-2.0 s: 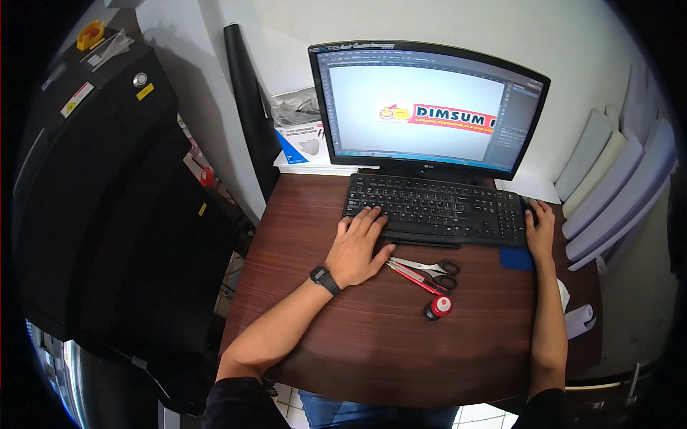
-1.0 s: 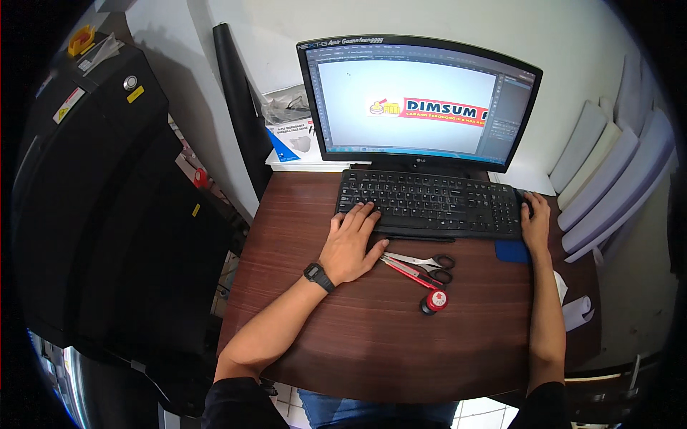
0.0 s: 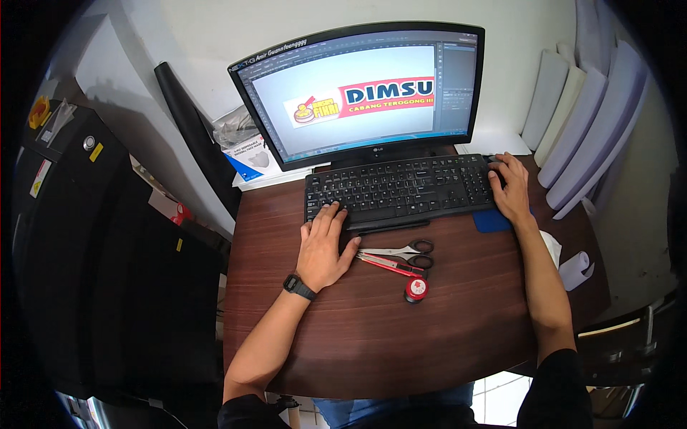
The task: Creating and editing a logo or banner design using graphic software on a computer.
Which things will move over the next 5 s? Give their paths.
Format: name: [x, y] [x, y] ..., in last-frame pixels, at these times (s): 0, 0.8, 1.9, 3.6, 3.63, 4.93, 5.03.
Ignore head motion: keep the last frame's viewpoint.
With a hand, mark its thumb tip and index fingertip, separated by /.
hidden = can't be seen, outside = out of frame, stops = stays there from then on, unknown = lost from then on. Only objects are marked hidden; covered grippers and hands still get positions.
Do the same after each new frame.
right hand: [493, 173]/[493, 167] [501, 171]/[502, 158] [504, 172]/[504, 158] [490, 176]/[495, 175] [491, 175]/[495, 176] [487, 178]/[493, 172] [485, 179]/[490, 168]

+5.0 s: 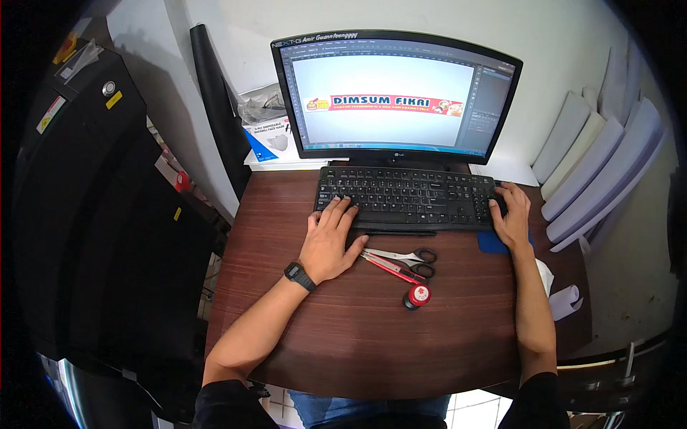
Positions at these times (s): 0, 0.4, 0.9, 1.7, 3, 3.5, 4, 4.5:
right hand: [494, 202]/[500, 192] [492, 203]/[498, 189] [494, 203]/[500, 199] [509, 201]/[512, 186] stops

